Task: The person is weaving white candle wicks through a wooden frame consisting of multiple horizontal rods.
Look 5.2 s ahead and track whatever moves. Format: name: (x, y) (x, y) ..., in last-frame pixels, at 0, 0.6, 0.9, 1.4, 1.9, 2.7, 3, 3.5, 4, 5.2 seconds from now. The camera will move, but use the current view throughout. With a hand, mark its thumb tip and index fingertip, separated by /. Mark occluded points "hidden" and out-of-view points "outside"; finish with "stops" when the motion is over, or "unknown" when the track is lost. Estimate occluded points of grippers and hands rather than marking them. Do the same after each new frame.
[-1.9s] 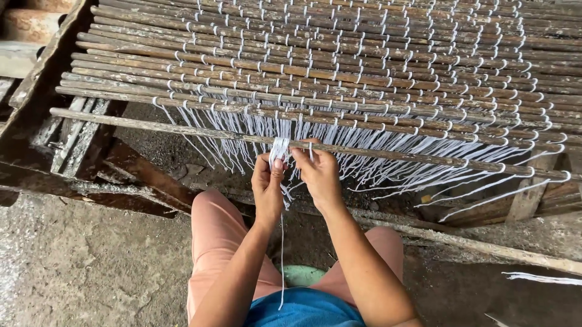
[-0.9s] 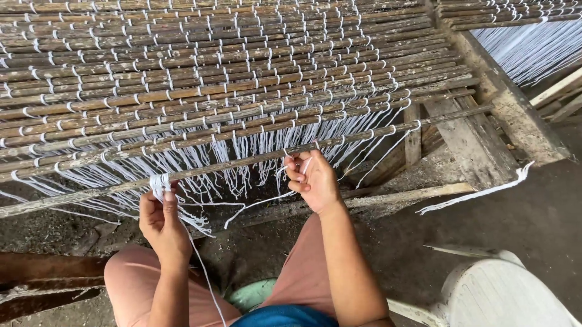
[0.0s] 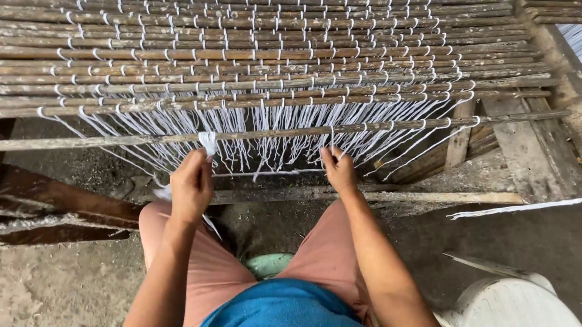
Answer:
bundle of white wicks: (207, 145) (209, 144) (213, 147) (212, 149) (208, 145) (212, 149) (210, 150) (207, 151) (198, 156) (212, 155)
left hand: (210, 159)/(213, 159) (208, 158)/(216, 157) (211, 157)/(216, 154) (218, 160)/(219, 154) (205, 153)/(215, 155) (213, 159)/(218, 156) (220, 161)/(224, 159) (220, 163)/(228, 167) (216, 155)/(223, 170) (231, 161)/(221, 156)
right hand: (321, 150)/(321, 156) (280, 215)/(294, 210) (245, 175)/(243, 180) (219, 153)/(217, 150) (251, 138)/(249, 131) (244, 137)/(229, 147) (239, 151)/(232, 144) (245, 141)/(240, 136) (283, 145)/(269, 151) (238, 177)/(243, 157)

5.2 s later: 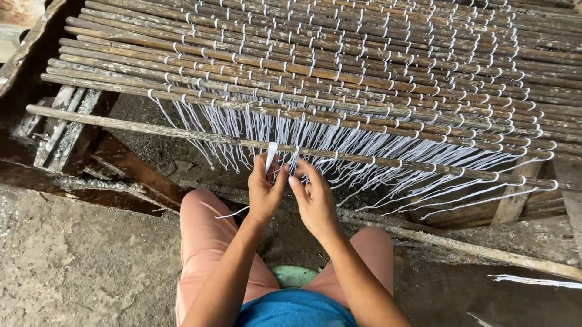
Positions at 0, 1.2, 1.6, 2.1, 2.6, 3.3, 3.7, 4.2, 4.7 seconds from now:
bundle of white wicks: (271, 156) (237, 149) (236, 149) (236, 150) (209, 146) (217, 152) (219, 152) (207, 148) (220, 154)
left hand: (287, 165)/(279, 159) (235, 162)/(242, 155) (228, 161)/(234, 163) (227, 163)/(234, 164) (197, 152)/(205, 151) (214, 163)/(219, 162) (218, 164)/(221, 164) (193, 147)/(199, 146) (216, 167)/(216, 167)
right hand: (292, 182)/(299, 164) (295, 190)/(293, 195) (296, 199)/(303, 192) (234, 156)/(235, 155) (255, 151)/(246, 156) (234, 149)/(234, 146) (243, 147)/(242, 148) (258, 148)/(259, 147) (251, 148)/(249, 149)

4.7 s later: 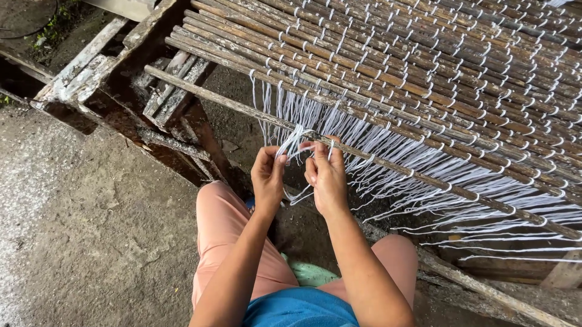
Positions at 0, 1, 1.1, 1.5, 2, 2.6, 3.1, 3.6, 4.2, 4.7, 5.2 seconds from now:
bundle of white wicks: (290, 144) (271, 123) (275, 128) (281, 133) (281, 133) (281, 137) (266, 119) (243, 108) (249, 122) (244, 124) (239, 120)
left hand: (283, 154)/(283, 154) (254, 125)/(263, 133) (262, 132)/(270, 140) (274, 141)/(281, 151) (276, 142)/(281, 153) (266, 153)/(274, 153) (244, 128)/(249, 131) (236, 111)/(247, 115) (270, 127)/(269, 131) (243, 136)/(246, 131) (223, 137)/(231, 135)
right hand: (322, 145)/(320, 145) (330, 148)/(331, 150) (330, 149)/(324, 150) (348, 146)/(320, 151) (294, 181)/(290, 195) (275, 154)/(272, 152) (282, 149)/(272, 146) (279, 144)/(270, 145) (303, 154)/(292, 148) (273, 205)/(277, 202) (238, 135)/(231, 136)

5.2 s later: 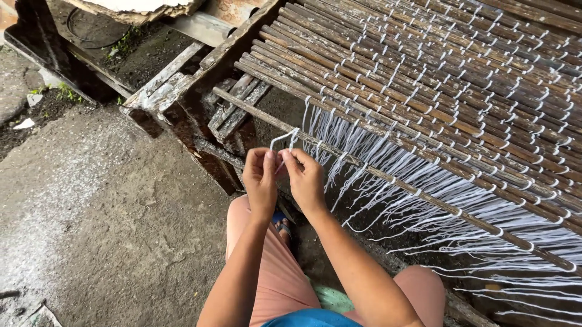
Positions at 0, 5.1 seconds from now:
left hand: (270, 154)/(276, 153) (435, 187)/(422, 203)
right hand: (283, 153)/(276, 154) outside

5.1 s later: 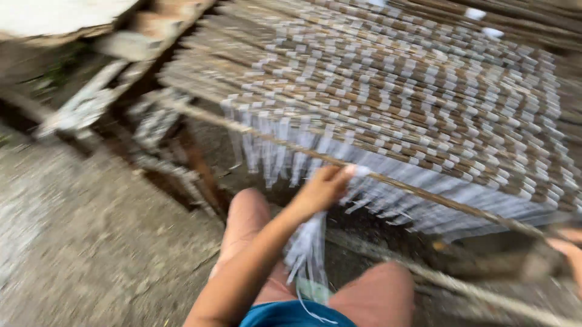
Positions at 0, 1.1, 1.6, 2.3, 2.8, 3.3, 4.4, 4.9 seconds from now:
bundle of white wicks: (350, 177) (336, 176) (337, 191) (334, 187) (335, 189) (332, 187) (293, 173) (287, 169)
brown wooden rod: (364, 173) (389, 184) (367, 184) (361, 182) stops
left hand: (353, 170)/(346, 185) (347, 182)/(344, 203) (338, 191)/(341, 187) (328, 184)/(333, 185) (344, 196)/(339, 198) (334, 188)/(327, 192) (296, 179)/(297, 185) (292, 173)/(296, 182)
right hand: (556, 241)/(545, 234) (526, 229)/(544, 227) (385, 224)/(380, 221) (349, 190)/(348, 189) (346, 196)/(347, 190) (371, 194)/(368, 191) (363, 193)/(358, 196) (501, 230)/(490, 228)

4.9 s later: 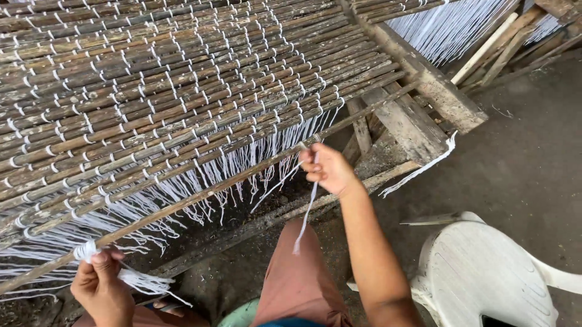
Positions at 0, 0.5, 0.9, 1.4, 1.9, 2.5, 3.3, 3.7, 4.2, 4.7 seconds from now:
bundle of white wicks: (89, 254) (93, 255) (113, 249) (101, 260) (113, 255) (103, 258) (101, 258) (105, 258) (106, 256) (106, 254)
left hand: (98, 253)/(116, 254) (105, 251)/(125, 253) (113, 248)/(130, 249) (90, 267)/(108, 263) (118, 258)/(127, 255) (101, 264)/(110, 260) (113, 261)/(122, 269) (118, 261)/(128, 272) (120, 261)/(131, 270) (119, 260)/(126, 274)
right hand: (311, 145)/(304, 148) (346, 126)/(328, 145) (247, 258)/(254, 257) (119, 250)/(118, 248) (129, 252)/(127, 239) (140, 237)/(138, 232) (160, 234)/(141, 239) (172, 269)/(177, 292) (174, 277)/(171, 284) (155, 251)/(136, 249)

